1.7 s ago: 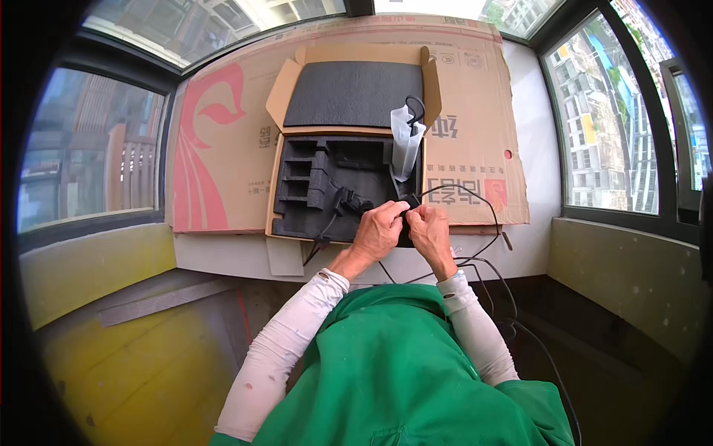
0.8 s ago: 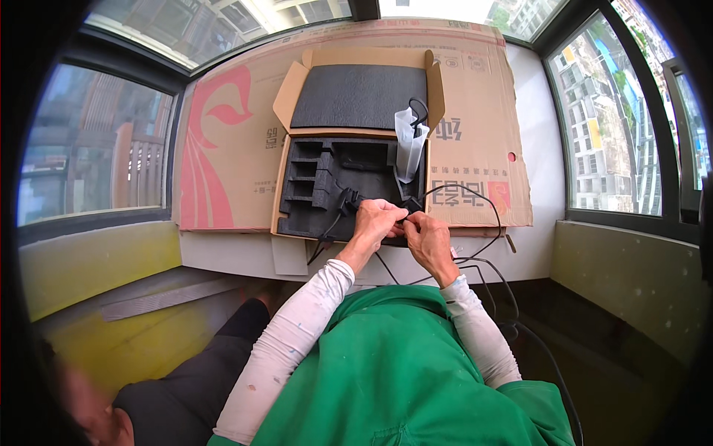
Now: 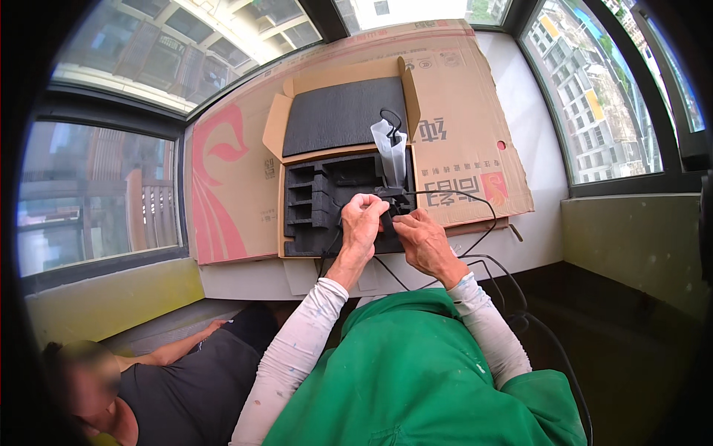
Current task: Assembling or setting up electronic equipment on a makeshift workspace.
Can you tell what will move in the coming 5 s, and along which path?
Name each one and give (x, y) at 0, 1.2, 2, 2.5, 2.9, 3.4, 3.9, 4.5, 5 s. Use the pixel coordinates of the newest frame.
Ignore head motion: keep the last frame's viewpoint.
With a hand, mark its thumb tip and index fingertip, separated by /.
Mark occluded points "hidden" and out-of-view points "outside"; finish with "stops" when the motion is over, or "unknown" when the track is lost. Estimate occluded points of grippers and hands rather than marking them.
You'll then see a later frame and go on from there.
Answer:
black wrist camera with strap and cable: (393, 198) (441, 146) (456, 120) (484, 99) (455, 108) (443, 114) (430, 106) (399, 134) (419, 144)
left hand: (385, 202)/(381, 202) (418, 170)/(426, 148) (423, 131)/(423, 119) (417, 163)/(420, 145) (399, 160)/(401, 131) (407, 171)/(405, 167) (402, 180)/(400, 177) (375, 164)/(378, 161) (389, 172)/(395, 163)
right hand: (406, 237)/(397, 228) (407, 170)/(406, 127) (413, 136)/(420, 93) (443, 120)/(432, 83) (409, 151)/(397, 101) (402, 150)/(395, 111) (393, 148)/(373, 117) (386, 173)/(366, 137) (389, 169)/(366, 109)

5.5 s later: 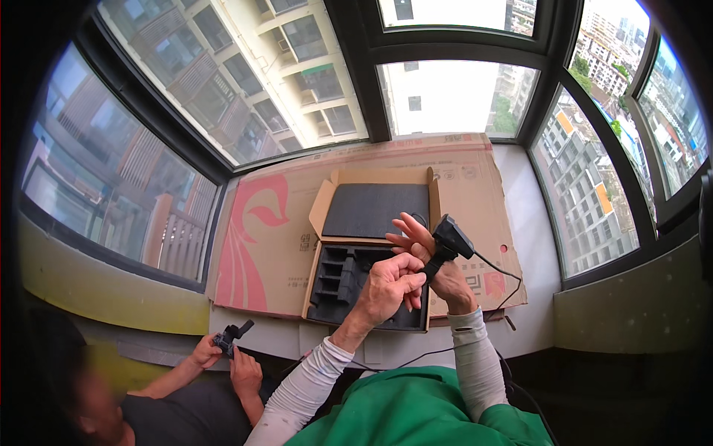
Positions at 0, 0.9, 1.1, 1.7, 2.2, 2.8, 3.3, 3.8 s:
black wrist camera with strap and cable: (452, 239) (454, 241) (455, 246) (447, 257) (447, 263) (454, 285) (429, 280) (443, 262)
left hand: (422, 274)/(424, 276) (426, 280)/(426, 278) (426, 282)/(424, 280) (431, 296)/(427, 289) (427, 298)/(423, 293) (434, 303)/(435, 297) (413, 288)/(417, 283) (428, 307)/(425, 305)
right hand: (413, 246)/(407, 214) (412, 253)/(412, 218) (411, 261)/(411, 223) (402, 247)/(399, 227) (403, 236)/(409, 210) (411, 231)/(404, 212) (432, 204)/(423, 193) (444, 203)/(437, 198)

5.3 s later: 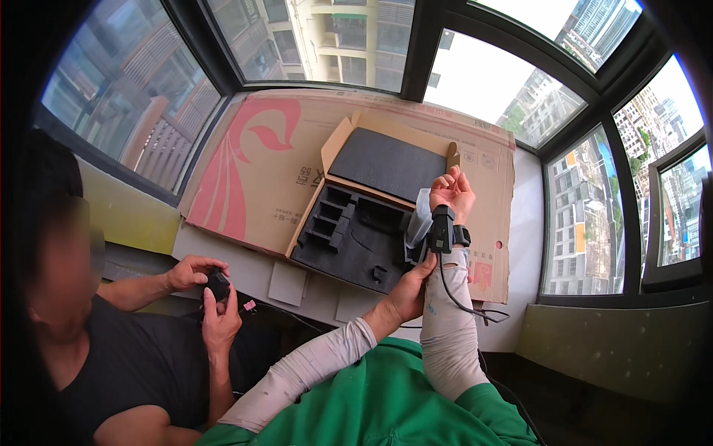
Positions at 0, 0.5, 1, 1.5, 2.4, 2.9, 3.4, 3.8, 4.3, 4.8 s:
black wrist camera with strap and cable: (442, 230) (445, 225) (441, 237) (436, 236) (474, 281) (467, 282) (455, 282) (460, 287) (453, 296) (434, 306)
left hand: (432, 250)/(463, 258) (433, 279)/(434, 282) (434, 325)/(426, 321) (454, 292)/(452, 287) (441, 278)/(447, 272) (449, 287)/(443, 273) (441, 287)/(435, 286) (435, 297)/(431, 302) (412, 246)/(438, 247) (410, 268)/(465, 275)
right hand: (463, 172)/(458, 167) (462, 161)/(460, 159) (456, 170)/(449, 168) (451, 173)/(446, 168) (500, 187)/(482, 171) (493, 190)/(479, 179) (490, 192)/(477, 183) (480, 185)/(474, 177) (468, 190)/(453, 176) (458, 174)/(444, 162)

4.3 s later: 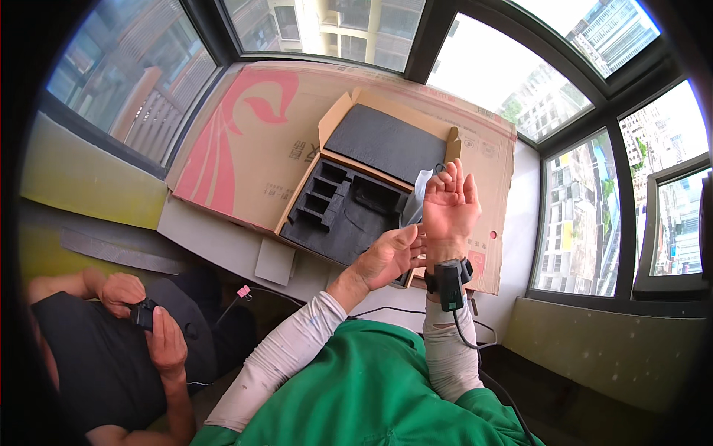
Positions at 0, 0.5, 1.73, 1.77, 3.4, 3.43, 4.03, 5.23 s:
black wrist camera with strap and cable: (449, 284) (432, 294) (453, 282) (452, 284) (473, 286) (474, 288) (463, 289) (398, 336)
left hand: (413, 230)/(438, 233) (411, 253)/(465, 264) (422, 259)/(441, 229) (426, 262)/(447, 234) (452, 292)/(446, 281) (453, 293)/(446, 282) (441, 288)/(433, 286) (426, 292)/(433, 293)
right hand: (473, 177)/(458, 161) (465, 159)/(452, 145) (485, 182)/(461, 159) (483, 182)/(458, 161) (508, 175)/(491, 151) (507, 175)/(490, 151) (499, 181)/(485, 159) (413, 175)/(385, 161)

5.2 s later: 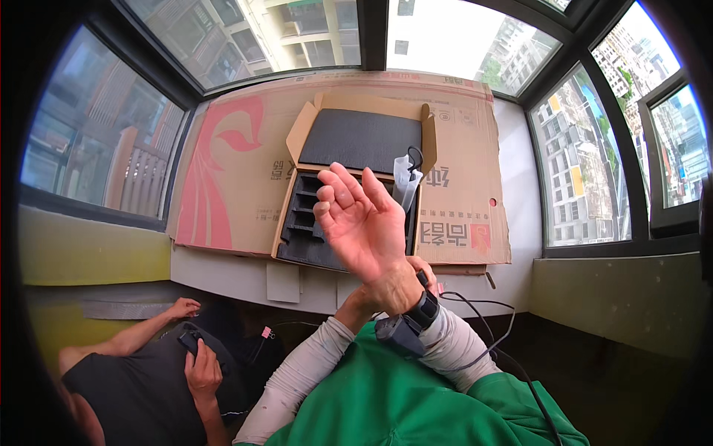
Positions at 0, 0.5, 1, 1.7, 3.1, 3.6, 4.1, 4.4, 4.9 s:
black wrist camera with strap and cable: (401, 334) (394, 340) (388, 337) (388, 343) (403, 248) (406, 253) (399, 262) (413, 264) (432, 263)
left hand: (420, 285)/(430, 283) (431, 281)/(429, 295) (429, 273)/(428, 283) (427, 288)/(433, 302) (375, 233)/(439, 211) (373, 240)/(430, 230) (381, 225)/(432, 231) (386, 237)/(418, 242) (441, 255)/(447, 254)
right hand: (374, 171)/(339, 165) (369, 175)/(335, 166) (365, 172)/(332, 164) (351, 181)/(316, 175) (433, 136)/(415, 124) (366, 143)/(360, 144) (401, 147)/(393, 144) (411, 164)/(408, 161) (447, 147)/(441, 140)

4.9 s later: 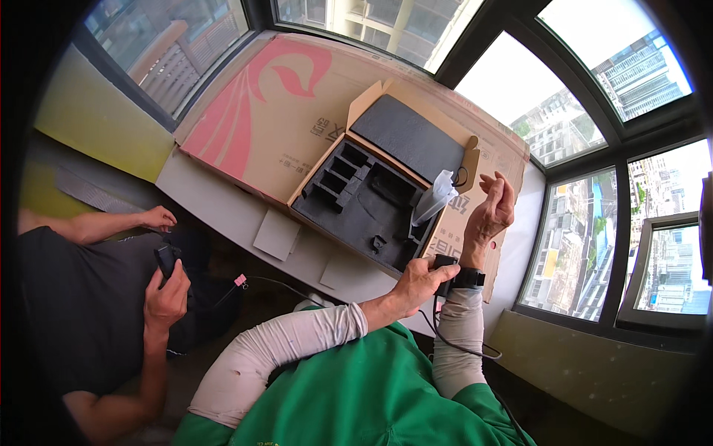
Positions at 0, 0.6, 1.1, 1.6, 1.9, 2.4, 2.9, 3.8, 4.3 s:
black wrist camera with strap and cable: (444, 273) (456, 265) (471, 286) (425, 312) (422, 322) (418, 309) (420, 257) hidden hidden
left hand: (458, 269)/(459, 271) (476, 269)/(470, 274) (456, 291)/(459, 273) (426, 287)/(454, 283) (423, 300)/(453, 298) (418, 284)/(445, 283) (406, 245)/(414, 248) (484, 304)/(479, 301) (590, 331)/(576, 326)
right hand: (501, 183)/(496, 175) (519, 191)/(498, 165) (517, 205)/(498, 188) (462, 200)/(436, 184) (448, 206)/(425, 192) (434, 195)/(413, 186) (465, 176)/(450, 167) (414, 156)/(409, 163) (491, 165)/(477, 163)

